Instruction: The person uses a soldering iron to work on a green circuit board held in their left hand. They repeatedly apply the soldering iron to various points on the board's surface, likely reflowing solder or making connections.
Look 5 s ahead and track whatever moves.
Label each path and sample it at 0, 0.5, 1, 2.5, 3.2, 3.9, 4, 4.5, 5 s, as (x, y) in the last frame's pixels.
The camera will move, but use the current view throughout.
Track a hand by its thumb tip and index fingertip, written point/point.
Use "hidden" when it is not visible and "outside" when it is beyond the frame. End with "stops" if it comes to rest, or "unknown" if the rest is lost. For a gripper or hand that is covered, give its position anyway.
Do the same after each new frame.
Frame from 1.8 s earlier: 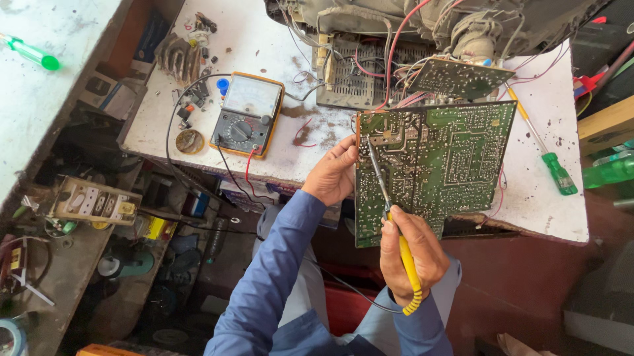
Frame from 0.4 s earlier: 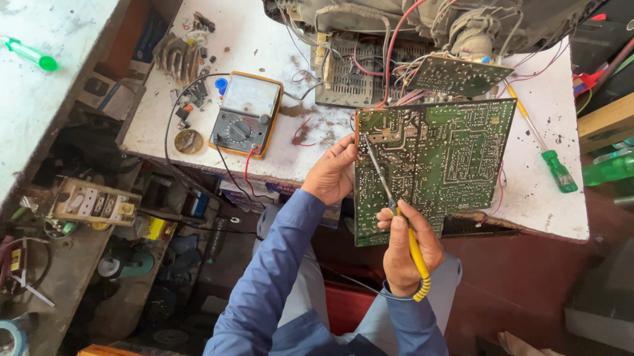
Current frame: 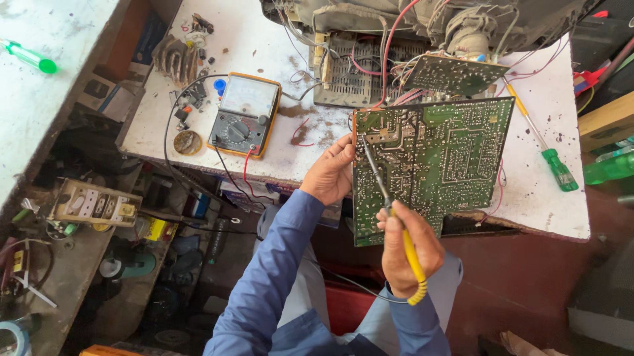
yellow-handled soldering iron: (391, 210) (392, 208) (392, 208) (385, 211) (386, 211) (386, 211) (386, 211) (387, 213) (409, 230)
left hand: (350, 149)/(366, 131) (350, 147)/(366, 130) (351, 148)/(366, 131) (351, 148)/(366, 132) (352, 149)/(367, 132) (352, 150)/(367, 137) (351, 150)/(365, 138) (331, 146)/(326, 134) (313, 160)/(311, 151)
right hand: (392, 216)/(399, 202) (392, 215)/(398, 199) (394, 216)/(398, 199) (386, 218)/(393, 204) (386, 218)/(394, 202) (386, 217)/(393, 202) (386, 218)/(393, 202) (388, 221)/(395, 206) (412, 238)/(417, 221)

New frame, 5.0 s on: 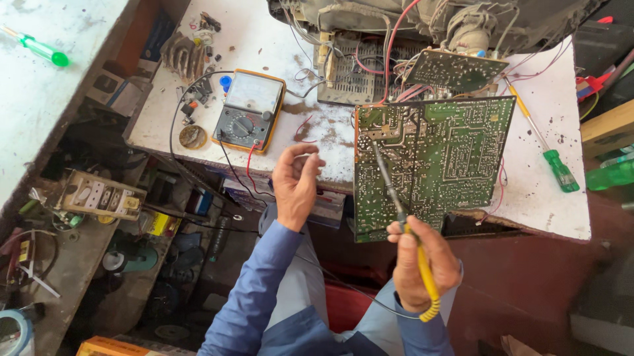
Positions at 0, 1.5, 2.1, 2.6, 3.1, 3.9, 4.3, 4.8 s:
yellow-handled soldering iron: (406, 226) (393, 205) (386, 206) (377, 207) (370, 207) (370, 207) (372, 209) (409, 211)
left hand: (314, 156)/(312, 147) (331, 146)/(329, 139) (341, 141)/(340, 136) (351, 145)/(350, 141) (352, 148)/(351, 146) (351, 148)/(350, 147) (352, 147)/(351, 144) (342, 136)/(373, 121)
right hand: (409, 234)/(415, 218) (393, 210)/(401, 194) (384, 211)/(394, 196) (376, 212)/(387, 198) (365, 216)/(378, 200) (365, 215)/(377, 201) (368, 218)/(381, 203) (404, 221)/(416, 207)

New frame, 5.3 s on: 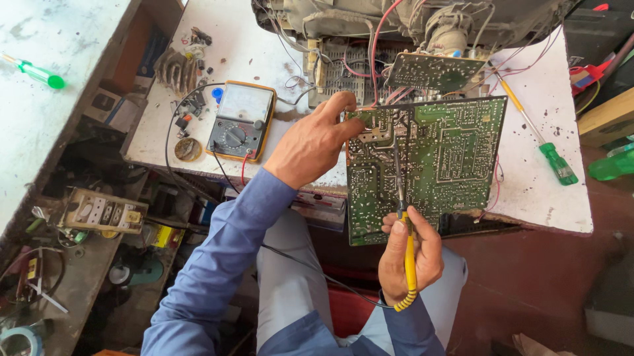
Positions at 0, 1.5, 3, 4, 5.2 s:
yellow-handled soldering iron: (404, 215) (382, 209) (399, 214) (547, 271) (482, 250)
left hand: (337, 137)/(359, 128) (344, 132)/(359, 119) (284, 160)/(285, 151) (268, 154)/(272, 144) (304, 157)/(301, 152)
right hand: (400, 223)/(412, 209) (381, 217)/(386, 201) (414, 216)/(406, 203) (566, 279)/(540, 280) (508, 258)/(490, 244)

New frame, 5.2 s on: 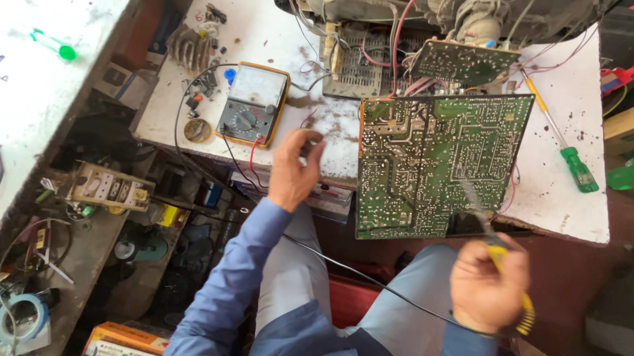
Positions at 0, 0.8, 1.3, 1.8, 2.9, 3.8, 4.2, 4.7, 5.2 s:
yellow-handled soldering iron: (496, 251) (415, 204) (419, 197) (415, 198) (500, 242) (439, 224) (400, 207) stops
left hand: (319, 147)/(317, 141) (349, 134)/(366, 130) (357, 135)/(374, 123) (353, 135)/(380, 118) (355, 144)/(374, 116) (353, 141)/(373, 117) (358, 140)/(381, 116) stops
right hand: (523, 261)/(505, 246) (424, 209)/(424, 194) (439, 199)/(424, 189) (434, 200)/(420, 190) (521, 249)/(504, 236) (450, 230)/(450, 217) (401, 210)/(410, 198) stops

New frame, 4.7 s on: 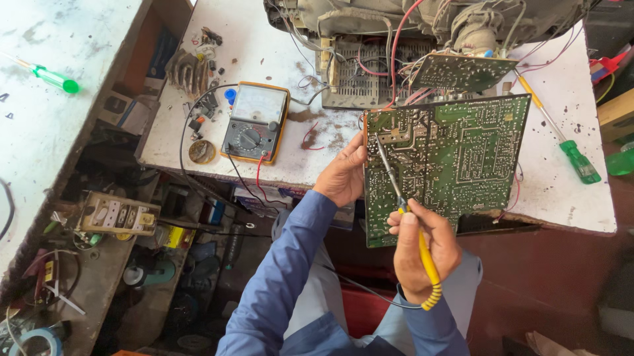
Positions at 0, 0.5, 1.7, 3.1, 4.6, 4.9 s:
yellow-handled soldering iron: (405, 211) (406, 212) (541, 258) (414, 211) (455, 228) (408, 212)
large green circuit board: (441, 163) (442, 164) (428, 158) (441, 164) stops
left hand: (363, 150)/(381, 125) (365, 152)/(379, 125) (352, 149)/(368, 124) (365, 152)/(377, 124) stops
right hand: (409, 216)/(413, 201) (411, 217)/(415, 203) (562, 265)/(544, 249) (428, 213)/(418, 201) (472, 233)/(464, 217) (408, 219)/(414, 204)

